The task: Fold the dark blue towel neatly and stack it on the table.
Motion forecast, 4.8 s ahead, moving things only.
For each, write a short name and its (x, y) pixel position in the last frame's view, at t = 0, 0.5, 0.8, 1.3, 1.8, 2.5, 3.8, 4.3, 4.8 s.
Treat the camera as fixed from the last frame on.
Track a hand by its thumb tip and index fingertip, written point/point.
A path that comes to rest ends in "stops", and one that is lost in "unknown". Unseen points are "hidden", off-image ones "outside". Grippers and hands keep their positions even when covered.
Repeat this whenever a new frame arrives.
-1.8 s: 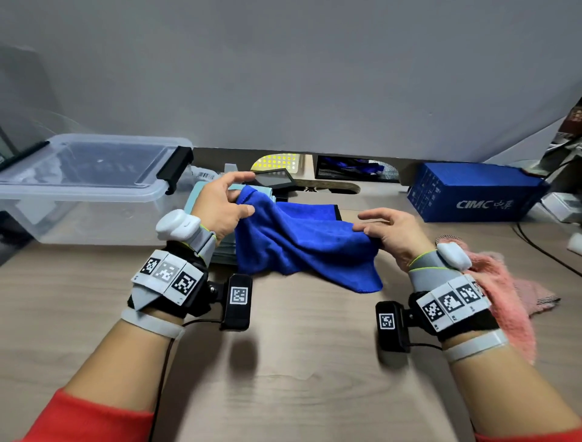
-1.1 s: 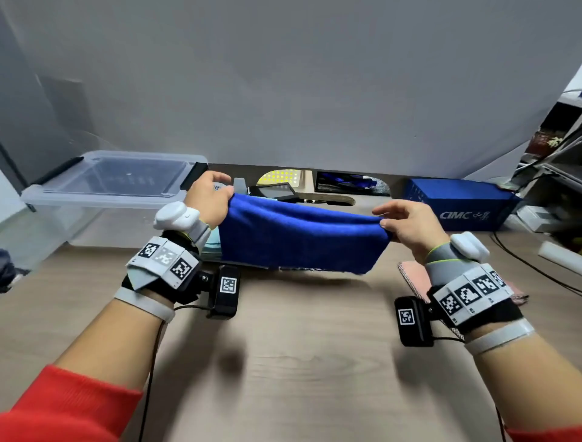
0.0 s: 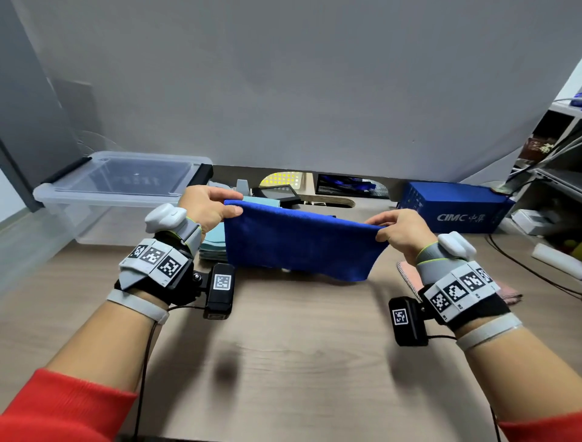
dark blue towel: (300, 242) (306, 246) (306, 240) (315, 232) (340, 258) (345, 245) (318, 194) (317, 194) (329, 212)
left hand: (240, 211)/(241, 195) (237, 209)/(239, 202) (238, 206)/(238, 203) (246, 196)/(239, 201) (319, 205)/(312, 214) (320, 190)/(333, 213) (297, 198)/(292, 203) (302, 219)/(295, 196) (319, 230)/(316, 218)
right hand: (383, 241)/(366, 229) (382, 241)/(370, 230) (379, 237)/(373, 231) (376, 214)/(377, 216) (321, 214)/(322, 222) (327, 216)/(322, 213) (335, 208)/(332, 214) (329, 236)/(340, 217) (358, 231)/(357, 223)

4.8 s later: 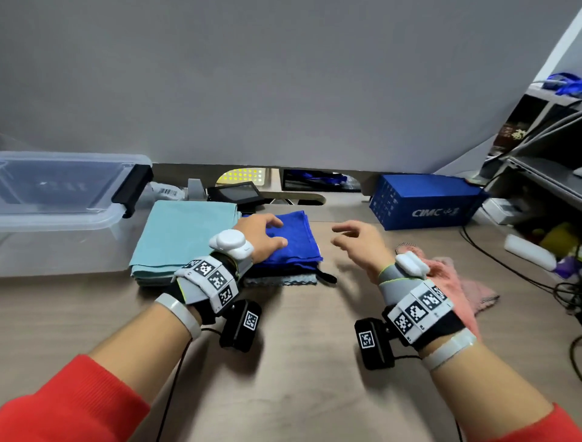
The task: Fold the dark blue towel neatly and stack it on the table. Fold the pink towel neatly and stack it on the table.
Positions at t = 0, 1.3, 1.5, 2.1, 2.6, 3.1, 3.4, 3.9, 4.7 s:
coral pink towel: (447, 284) (323, 278) (305, 275) (281, 272) (282, 283) (300, 271) (290, 283) (300, 251) (304, 258)
left hand: (286, 241)/(282, 225) (308, 260)/(309, 255) (300, 243)/(300, 239) (236, 217)/(233, 222) (257, 261)/(250, 233) (243, 266)/(242, 240) (235, 266)/(233, 250) (228, 239)/(225, 217) (231, 225)/(227, 230)
right hand: (331, 240)/(330, 230) (340, 263)/(354, 264) (323, 250)/(324, 252) (346, 269)/(337, 254) (342, 281)/(332, 257) (362, 243)/(353, 235) (350, 271)/(338, 251) (367, 248)/(365, 226) (371, 236)/(368, 239)

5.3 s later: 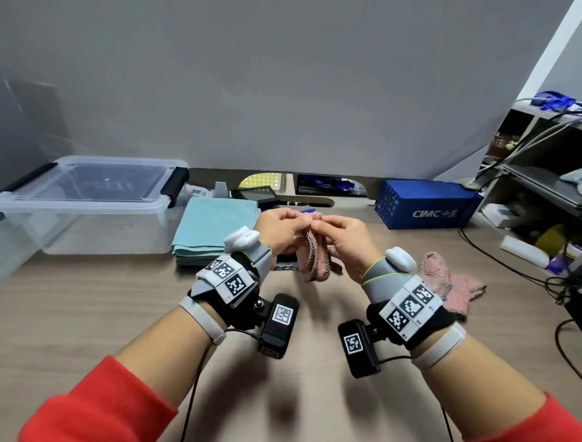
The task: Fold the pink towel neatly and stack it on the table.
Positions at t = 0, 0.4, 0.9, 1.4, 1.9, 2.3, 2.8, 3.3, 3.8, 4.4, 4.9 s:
coral pink towel: (315, 253) (317, 242) (304, 231) (289, 207) (287, 218) stops
pale pink towel: (452, 284) (452, 284) (452, 284) (452, 284) (452, 284) (414, 290) (324, 262) (305, 274) (319, 258) (308, 263) (308, 273)
left hand: (310, 218)/(307, 222) (296, 212)/(294, 215) (295, 226)/(298, 226) (279, 216)/(264, 201) (317, 236)/(308, 242) (323, 233)/(325, 229) (315, 249)/(313, 242) (308, 244)/(299, 250) (293, 265)/(292, 250) (266, 248)/(276, 231) (268, 237)/(270, 232)
right hand: (313, 224)/(309, 224) (330, 226)/(321, 224) (331, 216)/(323, 225) (302, 224)/(309, 211) (351, 227)/(353, 223) (407, 266)/(408, 263) (347, 230)/(338, 212) (321, 262)/(313, 246) (342, 219)/(334, 232) (343, 249)/(344, 226) (356, 249)/(346, 239)

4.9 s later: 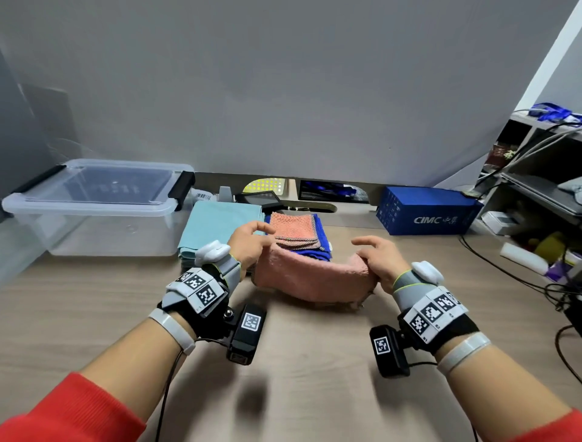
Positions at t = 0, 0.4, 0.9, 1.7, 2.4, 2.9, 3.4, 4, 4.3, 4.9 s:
pale pink towel: (312, 276) (311, 253) (301, 257) (307, 247) (309, 257) (312, 265) (319, 243) (304, 221) (297, 227) (296, 229)
left hand: (273, 240)/(275, 235) (280, 238)/(278, 213) (271, 228)/(268, 208) (260, 231)/(257, 228) (268, 229)/(256, 236) (308, 205)/(325, 224) (309, 239)/(302, 242) (289, 215)/(281, 213) (281, 222)/(272, 211) (285, 224)/(286, 217)
right hand: (359, 254)/(349, 243) (353, 252)/(347, 237) (357, 279)/(347, 270) (359, 239)/(360, 231) (355, 235)/(356, 240) (310, 233)/(316, 232) (335, 224)/(328, 215) (316, 224)/(317, 215) (305, 230)/(317, 221) (306, 241)/(308, 234)

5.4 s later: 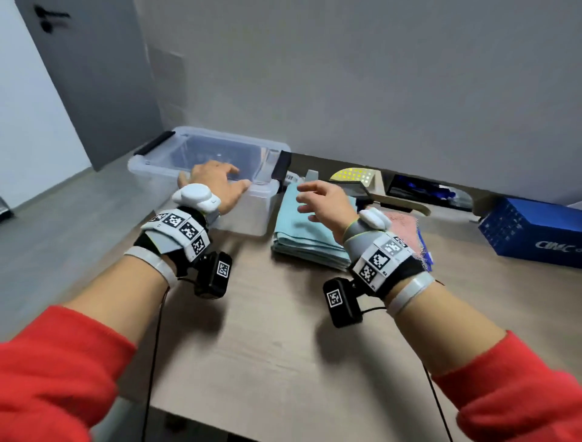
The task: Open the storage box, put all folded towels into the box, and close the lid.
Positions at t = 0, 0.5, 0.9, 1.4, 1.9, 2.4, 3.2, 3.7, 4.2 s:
clear plastic storage box: (227, 210) (191, 245) (171, 281) (176, 284) (173, 282) (185, 255) stops
clear plastic box lid: (216, 157) (182, 183) (166, 214) (165, 221) (159, 223) (146, 206) (422, 233) (499, 267) (528, 318)
left hand: (249, 182)/(238, 174) (200, 205)/(189, 213) (82, 208)/(68, 197) (50, 234)/(50, 248) (27, 225)/(40, 246) (32, 206)/(25, 200) (358, 227)/(362, 208) (464, 281)/(444, 269) (428, 264)/(427, 253)
right hand: (301, 196)/(296, 190) (246, 201)/(246, 205) (246, 222)/(249, 220) (256, 223)/(267, 242) (266, 222)/(267, 242) (240, 237)/(244, 237) (496, 290)/(502, 290) (534, 300)/(531, 299) outside

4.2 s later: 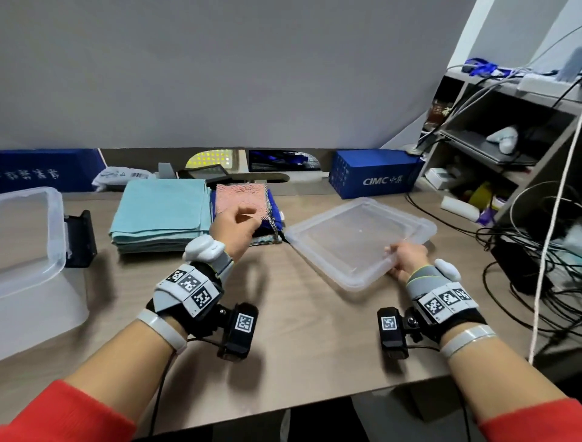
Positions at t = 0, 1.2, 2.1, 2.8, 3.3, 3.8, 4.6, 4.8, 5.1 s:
clear plastic storage box: (36, 272) (36, 272) (36, 272) (36, 272) (36, 272) (36, 272) (3, 274) (19, 264) outside
stack of light teal towels: (162, 212) (147, 207) (144, 246) outside outside outside outside stops
left hand: (260, 220)/(258, 211) (134, 207)/(113, 223) (149, 243)/(151, 247) outside/(30, 157) outside outside outside outside (119, 167)/(114, 164)
right hand: (392, 248)/(389, 243) (179, 227)/(189, 225) (189, 247)/(197, 251) (99, 162)/(101, 175) outside outside (95, 218)/(98, 221) (123, 213)/(112, 212) (233, 182)/(227, 176)

